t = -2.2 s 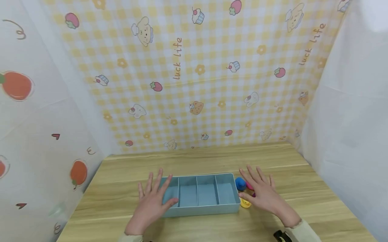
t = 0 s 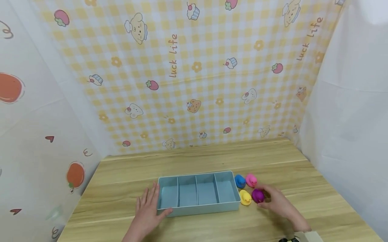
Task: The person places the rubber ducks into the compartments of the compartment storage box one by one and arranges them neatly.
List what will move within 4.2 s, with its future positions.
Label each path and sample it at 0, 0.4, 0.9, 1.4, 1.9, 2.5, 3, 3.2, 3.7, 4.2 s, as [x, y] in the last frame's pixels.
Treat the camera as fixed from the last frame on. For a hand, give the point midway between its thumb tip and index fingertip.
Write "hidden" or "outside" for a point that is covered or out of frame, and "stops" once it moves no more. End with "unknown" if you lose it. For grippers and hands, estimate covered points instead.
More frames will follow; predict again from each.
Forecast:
purple rubber duck: [258, 196] [258, 196] [258, 194] [255, 189] [246, 181] [233, 178] [222, 179] [217, 179] [207, 179] [197, 183]
right hand: [254, 198] [256, 198] [256, 197] [252, 191] [244, 183] [232, 180] [219, 181] [215, 181] [204, 182] [194, 186]

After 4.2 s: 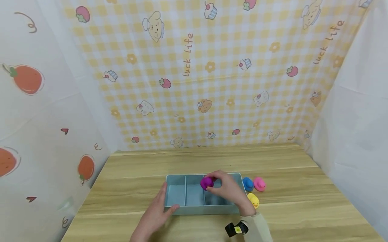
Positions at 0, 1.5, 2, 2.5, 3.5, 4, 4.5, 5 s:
purple rubber duck: [207, 184] [178, 191] [174, 192] stops
right hand: [203, 186] [174, 195] [171, 196] [171, 197] [171, 200] [169, 198] [174, 191] [181, 190]

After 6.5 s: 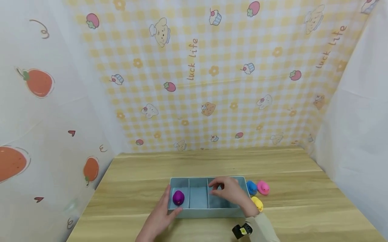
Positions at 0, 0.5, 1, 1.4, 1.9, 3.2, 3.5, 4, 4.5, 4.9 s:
yellow rubber duck: [258, 204] [258, 204] [258, 204] [258, 204] [258, 204] [259, 200] [260, 194] [255, 187] [246, 185] [237, 188]
right hand: [207, 191] [217, 191] [232, 191] [247, 193] [252, 203] [257, 202] [259, 196] [252, 188] [243, 186] [234, 188]

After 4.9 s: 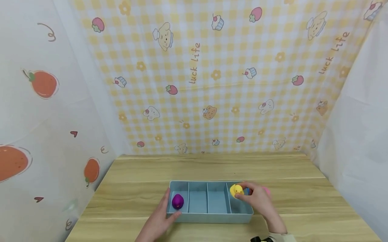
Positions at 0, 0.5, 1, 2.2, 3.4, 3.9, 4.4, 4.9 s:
yellow rubber duck: [236, 192] [226, 192] [219, 193] [200, 193] [196, 199] stops
right hand: [234, 192] [224, 194] [216, 195] [196, 196] [193, 203] [193, 203] [192, 201] [192, 197]

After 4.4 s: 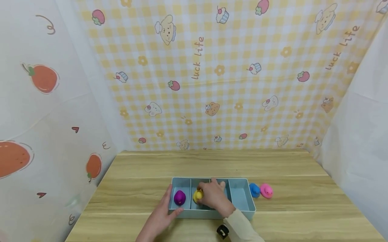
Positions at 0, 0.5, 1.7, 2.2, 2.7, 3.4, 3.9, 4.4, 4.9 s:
right hand: [195, 199] [194, 194] [209, 189] [217, 187] [230, 185] [254, 186] [264, 189] [267, 193] [267, 193]

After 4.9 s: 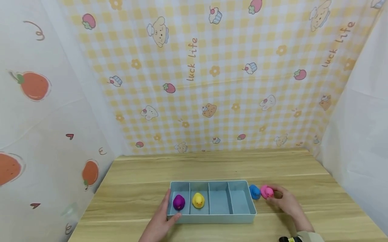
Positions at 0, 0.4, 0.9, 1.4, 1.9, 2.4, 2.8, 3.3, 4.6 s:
pink rubber duck: [267, 192] [266, 189] [264, 187] [261, 185] [250, 185] [236, 189] [227, 191] [219, 195] [216, 200]
right hand: [267, 194] [268, 191] [264, 188] [259, 185] [247, 186] [234, 190] [225, 193] [217, 197] [215, 204]

